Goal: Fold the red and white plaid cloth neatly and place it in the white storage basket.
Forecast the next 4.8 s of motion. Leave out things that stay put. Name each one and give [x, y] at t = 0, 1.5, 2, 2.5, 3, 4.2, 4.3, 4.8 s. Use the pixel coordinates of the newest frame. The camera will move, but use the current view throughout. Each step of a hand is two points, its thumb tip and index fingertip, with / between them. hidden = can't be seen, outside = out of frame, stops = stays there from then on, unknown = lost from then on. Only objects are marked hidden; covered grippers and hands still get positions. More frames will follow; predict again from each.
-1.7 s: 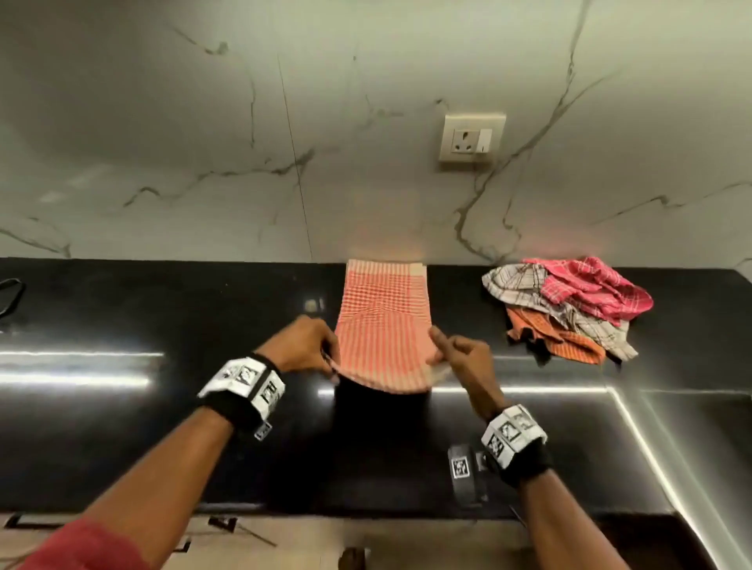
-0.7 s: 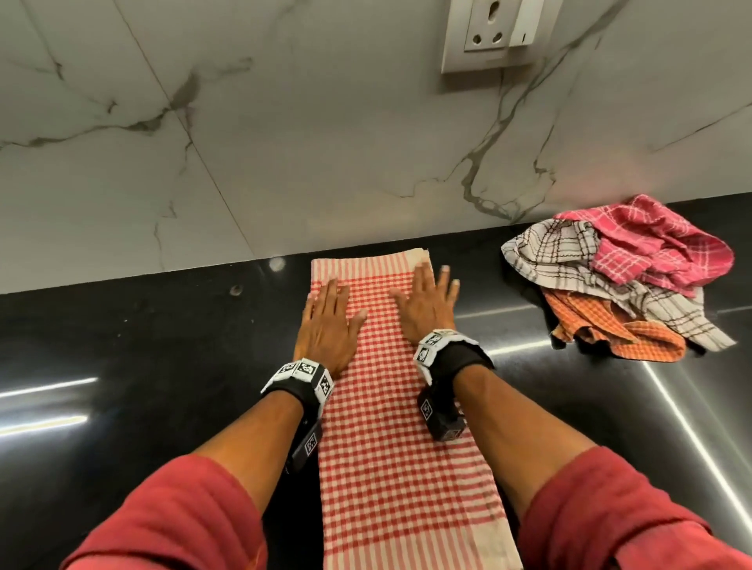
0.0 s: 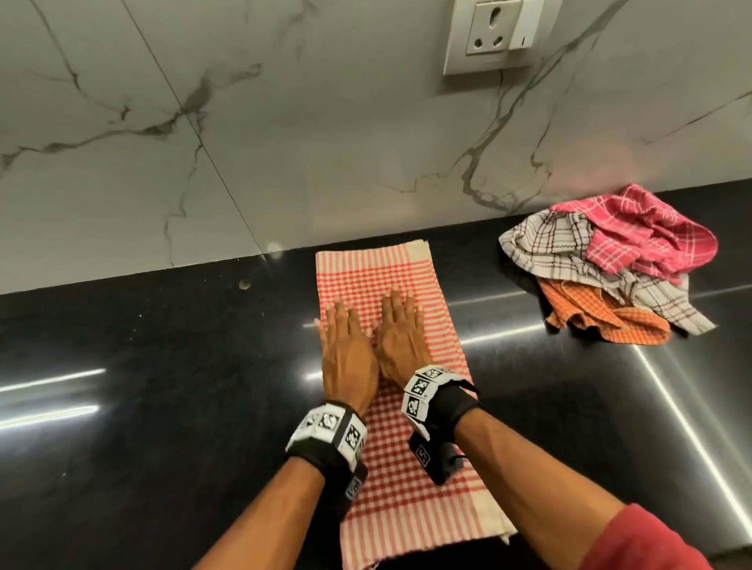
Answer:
red and white checked cloth: [390, 388] [401, 398] [393, 378] [379, 333] [372, 233] [387, 365] [386, 360] [389, 356]
left hand: [368, 337]/[350, 309] [348, 372]/[315, 373] [333, 363]/[323, 369] [302, 305]/[286, 275] [291, 249]/[279, 222] [318, 387]/[321, 390] [306, 369]/[313, 365] [316, 349]/[313, 346]
right hand: [375, 330]/[390, 297] [452, 362]/[472, 359] [449, 339]/[456, 346] [441, 281]/[444, 256] [456, 209]/[448, 188] [431, 363]/[445, 350] [368, 379]/[391, 372] [333, 404]/[337, 403]

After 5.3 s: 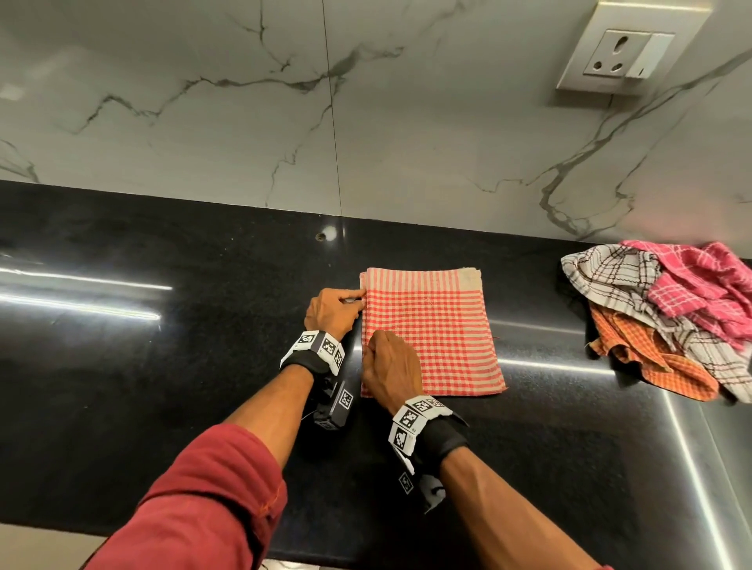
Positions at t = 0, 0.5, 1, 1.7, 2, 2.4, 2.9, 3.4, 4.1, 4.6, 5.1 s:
red and white checked cloth: [428, 329] [423, 327] [412, 324] [415, 330] [413, 334] [433, 318] [441, 296] [432, 320] [432, 331] [460, 348] [454, 358]
left hand: [367, 299]/[364, 291] [366, 281]/[363, 286] [408, 305]/[388, 287] [377, 316]/[337, 304] [373, 315]/[353, 329] [392, 298]/[371, 268] [381, 282]/[378, 268] [368, 292]/[358, 305] [421, 331]/[391, 301] [447, 323]/[413, 326] [448, 349]/[448, 351]
right hand: [375, 348]/[374, 354] [388, 329]/[412, 315] [402, 328]/[412, 293] [458, 327]/[488, 313] [452, 322]/[456, 327] [486, 297]/[494, 282] [507, 287]/[511, 280] [497, 289]/[499, 298] [452, 334]/[472, 310] [478, 348]/[501, 348] [467, 351]/[464, 356]

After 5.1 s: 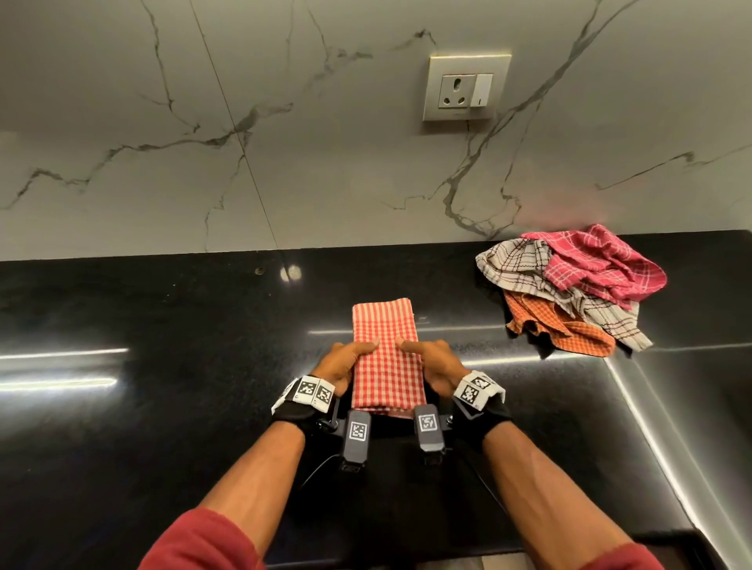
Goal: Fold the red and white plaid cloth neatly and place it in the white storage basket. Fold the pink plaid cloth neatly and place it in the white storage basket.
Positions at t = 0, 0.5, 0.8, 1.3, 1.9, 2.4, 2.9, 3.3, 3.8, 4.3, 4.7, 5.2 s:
red and white checked cloth: [387, 356] [386, 348] [388, 362] [378, 362] [388, 349] [383, 360] [396, 368] [589, 382] outside outside outside outside
left hand: [378, 348]/[380, 351] [362, 354]/[370, 339] [349, 362]/[357, 351] [362, 345]/[353, 359] [385, 344]/[379, 325] [357, 341]/[342, 324] [386, 350]/[363, 360] [582, 368]/[560, 357] outside outside outside outside
right hand: [397, 348]/[397, 354] [410, 355]/[400, 339] [422, 355]/[410, 350] [408, 352]/[397, 339] [351, 383]/[350, 346] [368, 381]/[404, 352] [406, 364]/[418, 370] [621, 384]/[632, 394] outside outside outside outside

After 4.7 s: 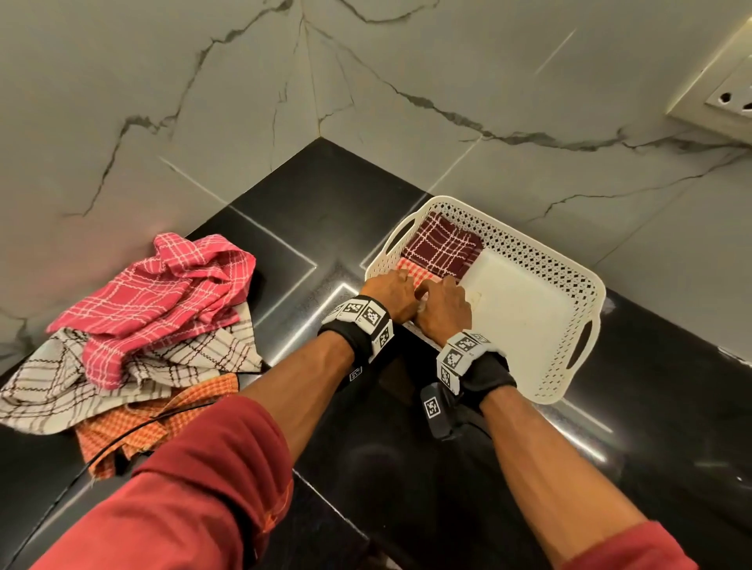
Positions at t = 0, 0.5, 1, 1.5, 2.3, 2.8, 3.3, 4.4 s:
pink plaid cloth: [162, 297] [162, 297] [162, 297] [161, 293] [78, 363] [45, 433] [69, 481] outside
left hand: [419, 297]/[409, 280] [353, 318]/[355, 309] [126, 457]/[120, 442] [86, 408]/[94, 406] outside/[5, 453] outside outside outside
right hand: [419, 305]/[423, 293] [362, 318]/[360, 318] [148, 418]/[149, 399] [99, 357]/[126, 344] outside outside outside outside

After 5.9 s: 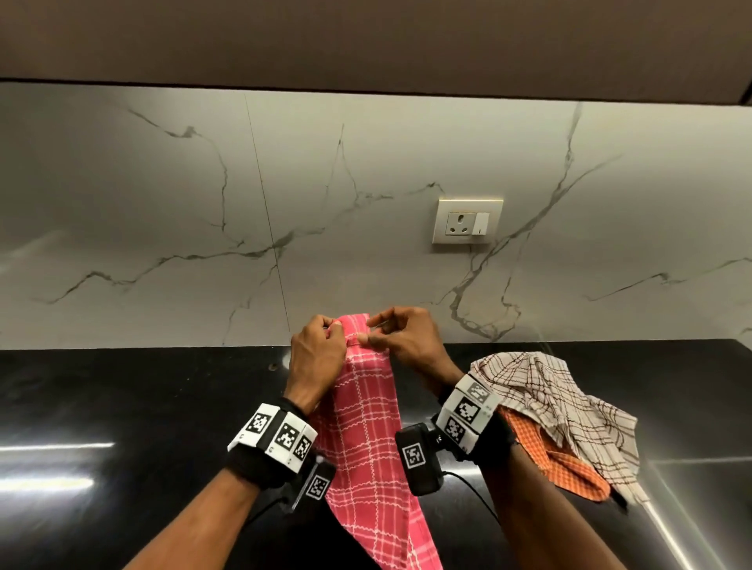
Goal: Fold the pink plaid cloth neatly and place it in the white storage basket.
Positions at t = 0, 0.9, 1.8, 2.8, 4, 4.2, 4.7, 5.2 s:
pink plaid cloth: [367, 435] [365, 432] [362, 438] [373, 408] [341, 349] [339, 264] [362, 516] [358, 512]
left hand: [341, 316]/[343, 329] [364, 322]/[374, 317] [356, 330]/[352, 330] [314, 352]/[318, 346] [266, 198]/[255, 191] [243, 177]/[239, 166] outside [344, 439]/[335, 428]
right hand: [361, 339]/[370, 328] [370, 326]/[379, 311] [360, 336]/[368, 323] [405, 289]/[412, 295] [405, 193]/[402, 204] [426, 169]/[421, 177] outside [355, 454]/[356, 434]

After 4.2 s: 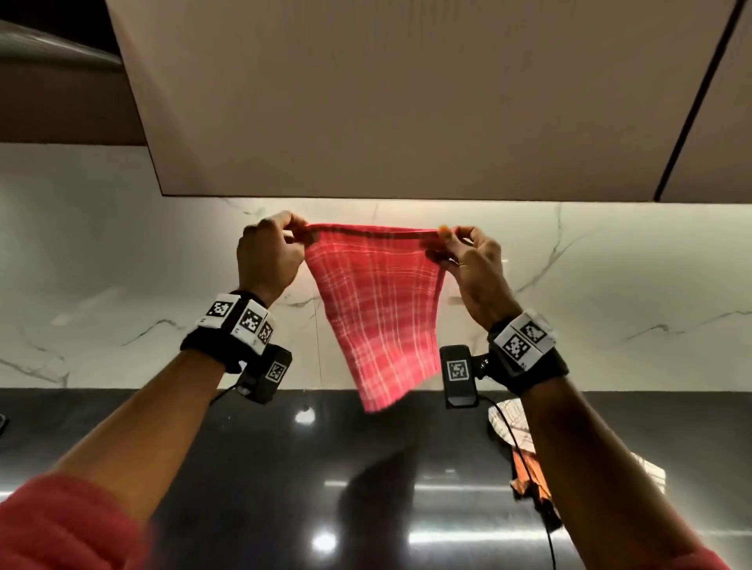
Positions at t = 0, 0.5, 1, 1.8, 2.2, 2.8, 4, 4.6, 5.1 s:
pink plaid cloth: [378, 306] [393, 532] [386, 542] [389, 525] [392, 524] [393, 519] [393, 511] [406, 517] [406, 524]
left hand: [310, 242]/[308, 235] outside [372, 470]/[363, 460] [377, 450]/[358, 432] [388, 444]/[369, 422] [347, 420]/[339, 435] [393, 484]/[370, 461] [387, 560]/[354, 525] [363, 479]/[347, 496]
right hand: [443, 236]/[439, 242] outside [382, 485]/[383, 466] [424, 442]/[427, 437] [433, 435]/[432, 440] [437, 428]/[437, 433] [415, 506]/[436, 484] [448, 561]/[457, 528] [448, 487]/[461, 501]

